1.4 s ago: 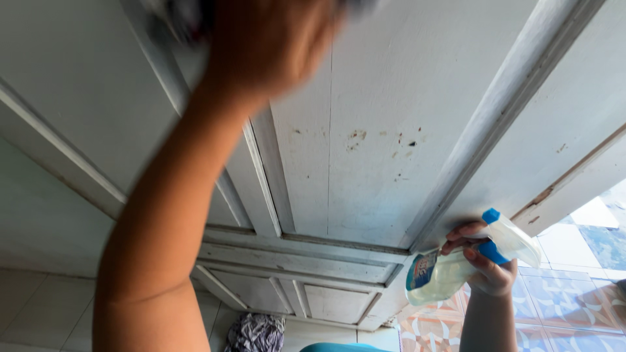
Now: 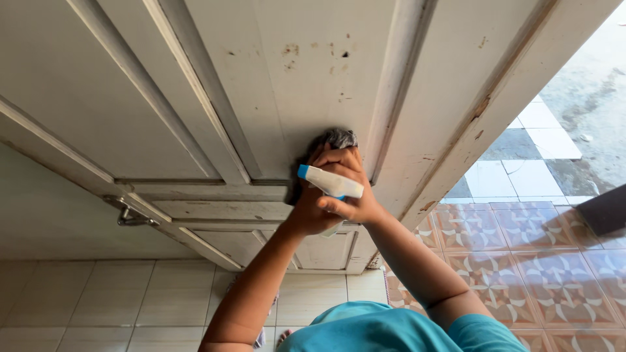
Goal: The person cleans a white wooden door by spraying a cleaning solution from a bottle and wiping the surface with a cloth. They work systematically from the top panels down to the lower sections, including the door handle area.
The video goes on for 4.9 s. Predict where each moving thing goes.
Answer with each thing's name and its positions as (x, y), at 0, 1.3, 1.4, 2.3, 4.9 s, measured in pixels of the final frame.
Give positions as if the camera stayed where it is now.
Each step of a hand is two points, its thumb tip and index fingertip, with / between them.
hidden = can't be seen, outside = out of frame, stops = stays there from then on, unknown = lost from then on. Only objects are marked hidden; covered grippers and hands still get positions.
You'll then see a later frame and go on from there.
clear spray bottle with blue nozzle: (333, 196) (202, 240) (184, 239) (161, 201) (172, 197)
grey cleaning cloth: (326, 152) (347, 135) (354, 135) (267, 114) (213, 28)
left hand: (353, 211)/(348, 168) (219, 244)/(219, 220) (202, 237)/(196, 210) (173, 198)/(169, 185) (185, 190)/(178, 172)
right hand: (319, 204)/(316, 176) (355, 131)/(360, 126) (336, 138)/(367, 122) (280, 116)/(261, 96) outside

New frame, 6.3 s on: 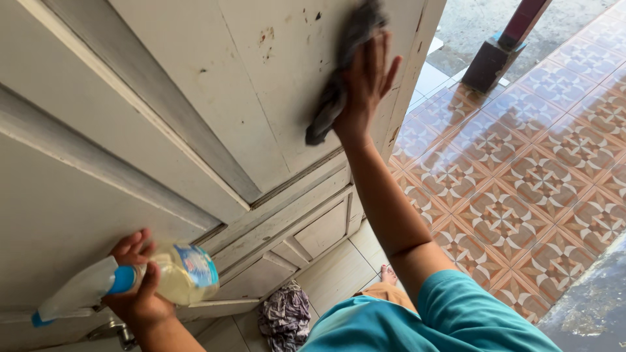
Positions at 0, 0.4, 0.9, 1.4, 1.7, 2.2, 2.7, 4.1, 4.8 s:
clear spray bottle with blue nozzle: (147, 279) (149, 269) (151, 268) (152, 270) (142, 275) (146, 270) (142, 278) (191, 273) (188, 274)
grey cleaning cloth: (347, 70) (248, 133) (345, 118) (253, 183) (310, 157) (289, 160) (267, 175) (341, 139) (341, 121)
left hand: (155, 261)/(144, 261) (162, 251)/(145, 250) (165, 250)/(147, 250) (162, 250)/(147, 254) (154, 257)/(137, 258) (158, 250)/(144, 255) (147, 260)/(132, 265) (205, 256)/(184, 260) (200, 258)/(181, 263)
right hand: (343, 71)/(355, 42) (230, 165)/(241, 135) (341, 123)/(352, 101) (249, 199)/(242, 188) (302, 160)/(309, 143) (278, 175)/(287, 151) (268, 186)/(265, 183) (337, 146)/(343, 131) (343, 128)/(347, 111)

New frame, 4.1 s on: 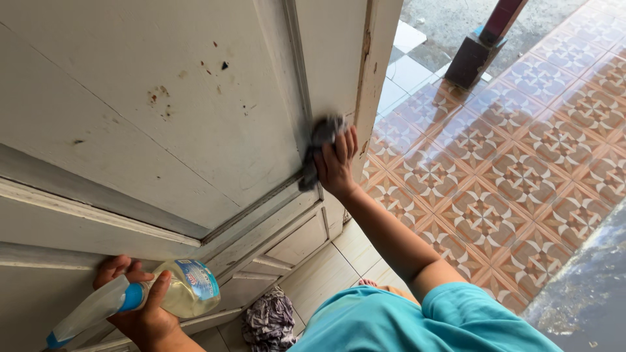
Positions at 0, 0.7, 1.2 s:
grey cleaning cloth: (321, 147) (319, 130) (315, 71)
left hand: (170, 275)/(148, 281) (167, 276)/(146, 283) (165, 281)/(120, 271)
right hand: (318, 154)/(323, 138) (322, 137)/(325, 120) (317, 81)/(319, 56)

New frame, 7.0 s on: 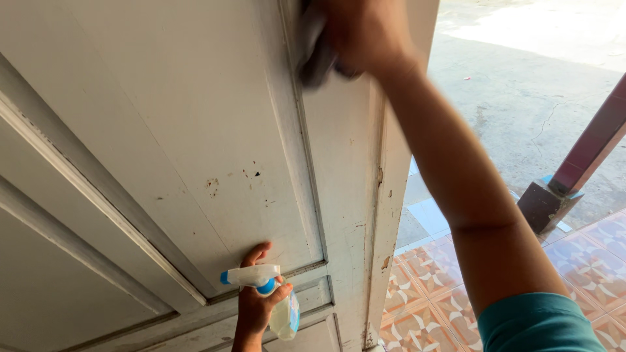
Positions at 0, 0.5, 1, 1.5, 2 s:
grey cleaning cloth: hidden (281, 81) (322, 151) (350, 198) (309, 173)

